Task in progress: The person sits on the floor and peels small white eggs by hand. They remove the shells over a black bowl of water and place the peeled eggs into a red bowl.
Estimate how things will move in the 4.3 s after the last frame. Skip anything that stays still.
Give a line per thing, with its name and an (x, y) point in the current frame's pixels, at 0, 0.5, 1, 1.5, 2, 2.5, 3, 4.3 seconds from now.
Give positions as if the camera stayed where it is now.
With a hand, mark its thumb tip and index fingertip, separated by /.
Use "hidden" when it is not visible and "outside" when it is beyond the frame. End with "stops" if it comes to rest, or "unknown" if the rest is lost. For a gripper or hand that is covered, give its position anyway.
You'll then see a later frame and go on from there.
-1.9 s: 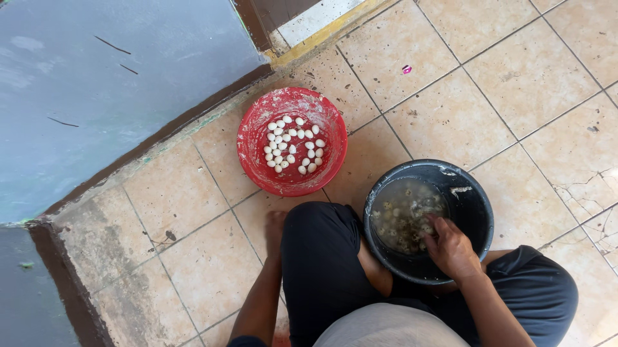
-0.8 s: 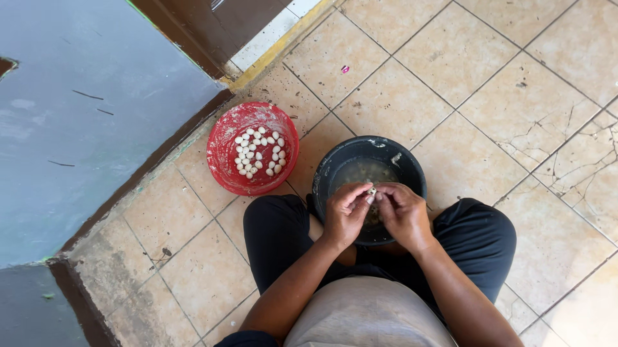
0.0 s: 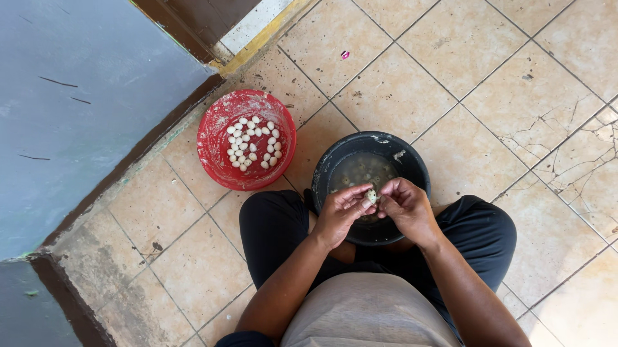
left hand: (366, 201)/(373, 188) (364, 206)/(367, 193) (367, 211)/(374, 196) (361, 202)/(363, 190) (367, 209)/(369, 203) (365, 204)/(366, 186) (365, 207)/(365, 193) (368, 207)/(372, 201)

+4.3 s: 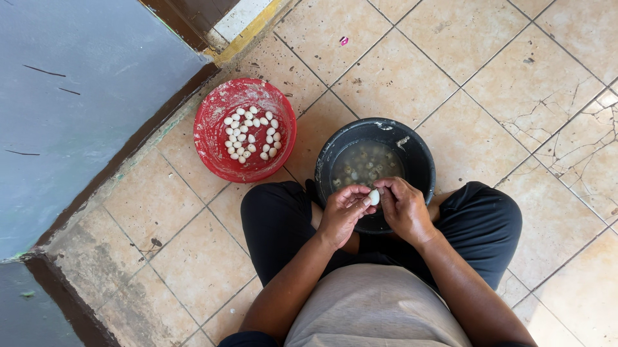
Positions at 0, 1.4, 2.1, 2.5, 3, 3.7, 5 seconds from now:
small quail egg: (374, 197) (369, 195) (365, 193) (293, 154) (271, 158) (243, 162) (243, 162)
small quail egg: hidden hidden hidden hidden hidden (362, 183) (380, 186)
left hand: (368, 198)/(371, 192) (364, 195)/(364, 191) (360, 200)/(366, 187) (289, 158)/(289, 154) (264, 145)/(240, 134) (362, 191)/(362, 177) (379, 191)/(381, 176)
right hand: (381, 189)/(380, 185) (374, 192)/(372, 187) (393, 177)/(389, 172) (379, 195)/(379, 187) (352, 183)/(351, 179) (368, 188)/(364, 184) (391, 187)/(391, 179)

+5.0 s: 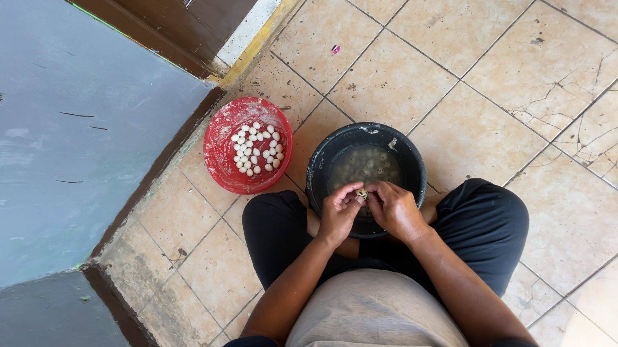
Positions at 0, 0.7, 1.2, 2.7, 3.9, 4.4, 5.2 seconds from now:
small quail egg: (361, 194) (361, 196) (346, 197) (358, 199) (355, 208) stops
left hand: (363, 198)/(364, 184) (353, 198)/(362, 187) (344, 196)/(353, 184) (349, 196)/(357, 188) (350, 204)/(356, 202) (353, 203)/(358, 201) (348, 200)/(362, 196)
right hand: (369, 195)/(368, 187) (371, 195)/(369, 190) (367, 196)/(366, 191) (366, 200)/(366, 194) (356, 205)/(354, 197) (356, 208)/(352, 199) (377, 190)/(375, 185)

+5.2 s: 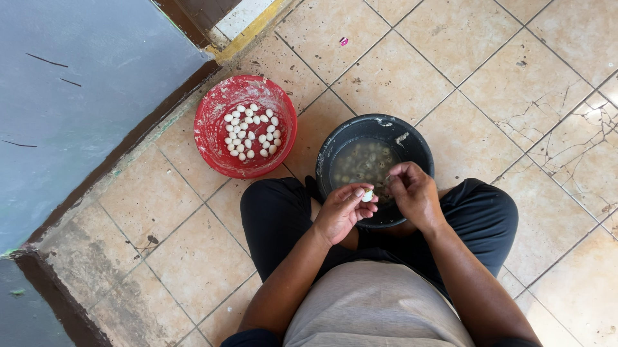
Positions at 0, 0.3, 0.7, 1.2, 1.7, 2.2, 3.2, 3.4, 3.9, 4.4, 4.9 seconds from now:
left hand: (360, 190)/(372, 187) (360, 188)/(366, 181) (366, 192)/(370, 185) (364, 191)/(372, 183) (362, 192)/(365, 179) (372, 198)/(372, 184) (363, 191)/(365, 178) (367, 196)/(369, 182) (365, 194)/(370, 182) stops
right hand: (389, 181)/(387, 176) (376, 191)/(375, 183) (376, 192)/(376, 187) (382, 186)/(383, 182) (371, 195)/(370, 189) (377, 192)/(381, 185) (386, 185)/(387, 175) (375, 190)/(374, 182) (381, 183)/(380, 177) (373, 191)/(372, 185) (376, 191)/(376, 184)

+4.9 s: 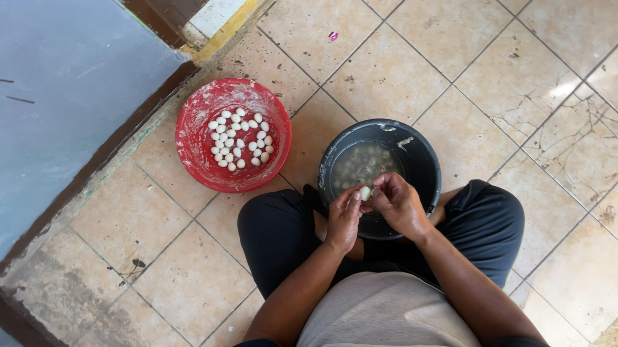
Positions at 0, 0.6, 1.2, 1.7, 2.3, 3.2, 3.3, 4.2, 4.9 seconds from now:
small quail egg: (365, 193) (364, 193) (370, 193) (359, 191) (362, 195) (376, 197) (372, 196) (359, 194) (310, 168)
left hand: (359, 194)/(366, 184) (366, 199)/(365, 186) (369, 198)/(370, 186) (355, 189)/(363, 185) (359, 192)/(357, 192) (376, 200)/(370, 184) (375, 200)/(369, 182) (358, 199)/(360, 181) (314, 174)/(309, 159)
right hand: (374, 191)/(373, 184) (380, 188)/(379, 182) (376, 189)/(378, 186) (384, 186)/(379, 183) (372, 197)/(371, 189) (388, 202)/(388, 192) (387, 201)/(387, 190) (364, 194)/(364, 185) (368, 201)/(368, 198)

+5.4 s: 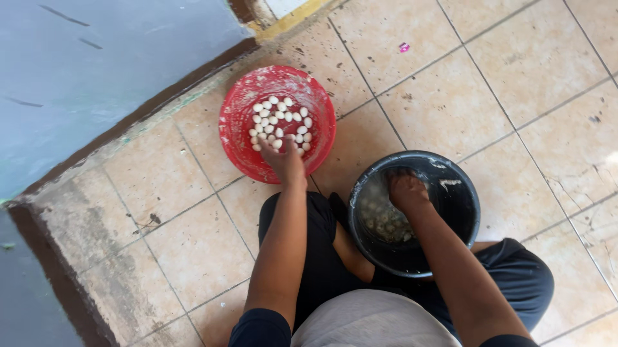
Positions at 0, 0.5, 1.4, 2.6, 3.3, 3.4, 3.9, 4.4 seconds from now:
small quail egg: hidden hidden (407, 203) (422, 216) (417, 215) (416, 213) (421, 220) (419, 223)
left hand: (288, 135)/(258, 135) (373, 198)/(370, 181) (400, 212)/(400, 199) (420, 222)/(422, 210) (410, 215)/(419, 204) (410, 215)/(417, 203) (417, 221)/(419, 208) (412, 222)/(426, 212)
right hand: (394, 182)/(393, 174) (387, 213)/(384, 205) (419, 207)/(410, 195) (428, 219)/(437, 214) (443, 209)/(441, 203) (440, 215)/(441, 209) (432, 224)/(438, 219) (435, 218)/(435, 214)

